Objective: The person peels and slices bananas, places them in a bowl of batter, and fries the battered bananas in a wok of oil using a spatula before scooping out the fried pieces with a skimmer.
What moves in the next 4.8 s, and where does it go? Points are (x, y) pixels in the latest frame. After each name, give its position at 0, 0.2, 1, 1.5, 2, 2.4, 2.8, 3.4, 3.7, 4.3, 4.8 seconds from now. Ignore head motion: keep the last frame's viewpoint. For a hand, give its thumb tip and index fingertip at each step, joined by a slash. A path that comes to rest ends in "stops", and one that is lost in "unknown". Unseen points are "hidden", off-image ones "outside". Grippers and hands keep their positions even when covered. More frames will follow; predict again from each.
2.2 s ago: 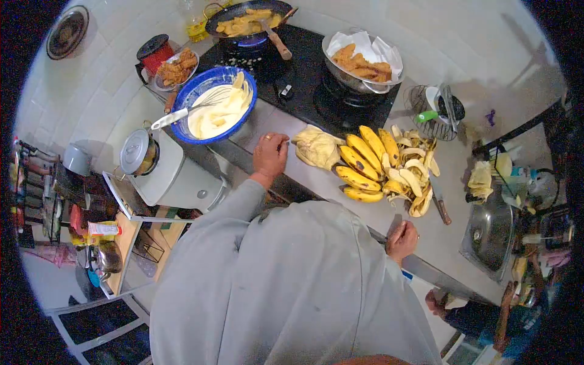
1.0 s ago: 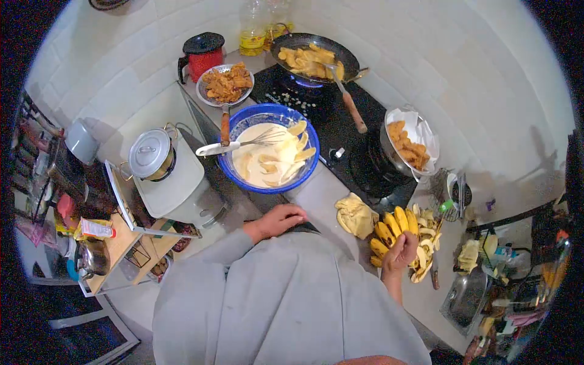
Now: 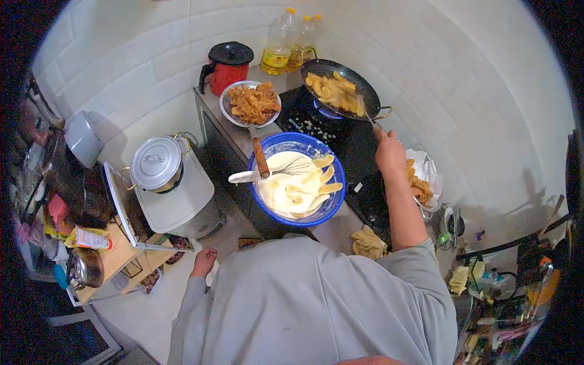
slotted metal spatula with wooden handle: (370, 120) (373, 106) (369, 113) (369, 113) (376, 107) (374, 113) (378, 115) (371, 114) (371, 114) (384, 108) (383, 111)
left hand: (215, 255)/(215, 252) (214, 256)/(215, 252) (212, 262)/(210, 260) (210, 265)/(211, 266) (209, 278)/(210, 278) (205, 282)/(205, 281) (210, 285)/(212, 285) (211, 286)/(211, 287) stops
right hand: (384, 144)/(379, 128) (393, 136)/(386, 124) (377, 126)/(379, 130) (387, 133)/(383, 129) (388, 125)/(390, 128) (390, 131)/(390, 132) (396, 134)/(395, 133) (386, 127)/(389, 133) (386, 126)/(387, 135) (395, 123)/(395, 120) (393, 122)/(397, 130)

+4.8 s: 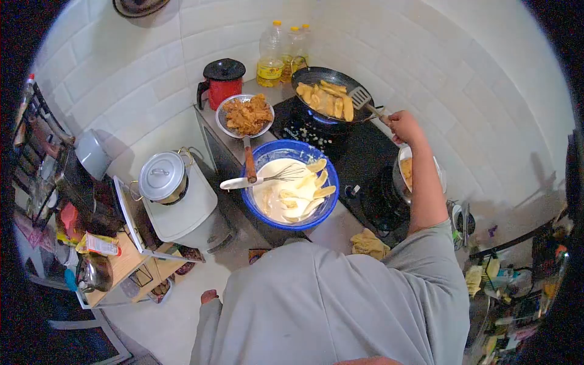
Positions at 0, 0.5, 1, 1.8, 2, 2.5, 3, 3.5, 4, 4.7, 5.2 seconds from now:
slotted metal spatula with wooden handle: (374, 110) (365, 109) (370, 109) (370, 114) (371, 113) (364, 112) (373, 110) (370, 112) (361, 118) (359, 117) (363, 109)
right hand: (383, 119)/(389, 127) (379, 126)/(379, 129) (386, 126)/(385, 125) (386, 132)/(383, 130) (386, 130)/(383, 129) (373, 121)/(375, 126) (390, 128)/(391, 129) (384, 128)/(385, 130) (375, 124)/(379, 132) (372, 127)/(368, 124) (373, 122)/(375, 124)

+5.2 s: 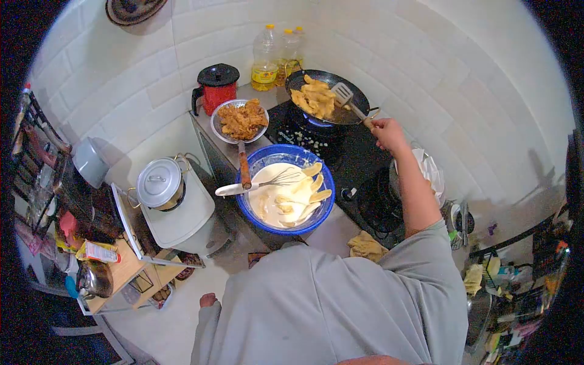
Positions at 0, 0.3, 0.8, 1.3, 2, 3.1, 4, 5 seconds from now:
right hand: (368, 124)/(370, 126) (372, 128)/(371, 123) (366, 127)/(365, 124) (376, 124)/(375, 122) (369, 123)/(371, 127) (376, 126)/(374, 123) (381, 128)/(376, 124) (379, 122)/(380, 120)

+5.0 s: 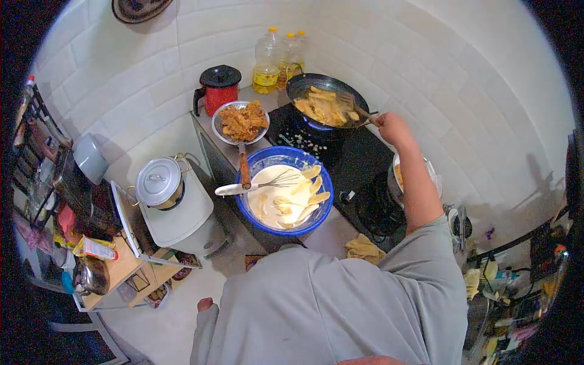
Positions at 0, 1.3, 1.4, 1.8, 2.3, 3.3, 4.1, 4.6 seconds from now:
slotted metal spatula with wooden handle: (363, 113) (355, 115) (354, 117) (348, 120) (346, 103) (346, 98) (341, 102) (351, 101)
right hand: (378, 126)/(379, 124) (384, 134)/(375, 127) (379, 133)/(374, 130) (374, 136)/(368, 131) (365, 123)/(361, 119) (359, 112)/(357, 109) (356, 120)/(350, 112) (372, 118)/(366, 113)

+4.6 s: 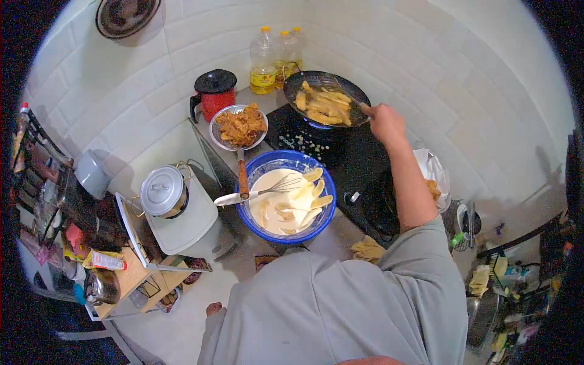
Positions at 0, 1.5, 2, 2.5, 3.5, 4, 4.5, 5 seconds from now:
slotted metal spatula with wooden handle: (349, 99) (349, 109) (363, 107) (357, 117) (357, 119) (353, 124) (357, 135) (357, 135)
left hand: (223, 306)/(221, 308) (223, 309)/(221, 307) (221, 308)/(220, 306) (222, 307)/(219, 306) (214, 289)/(212, 287) (220, 248)/(218, 244) (265, 239)/(263, 234) (289, 247)/(288, 240)
right hand: (373, 117)/(366, 111) (363, 126)/(361, 122) (381, 124)/(378, 119) (379, 137)/(372, 130) (371, 136)/(368, 131) (362, 157)/(365, 150) (429, 246)/(432, 248) (459, 304)/(462, 301)

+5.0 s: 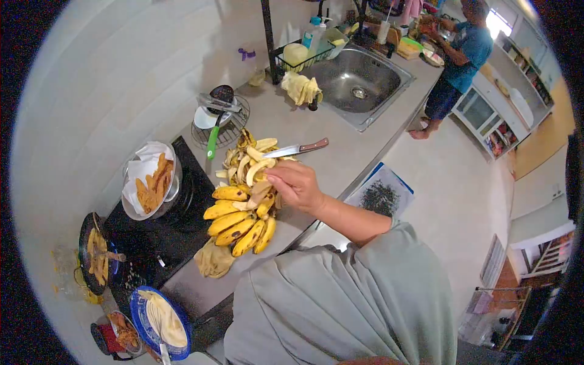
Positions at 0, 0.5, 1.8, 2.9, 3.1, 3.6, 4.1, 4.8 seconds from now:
left hand: (216, 311)/(212, 309) (216, 309)/(211, 307) (201, 277)/(194, 278) stops
right hand: (271, 180)/(268, 175) (311, 175)/(310, 168) (314, 184)/(314, 173) stops

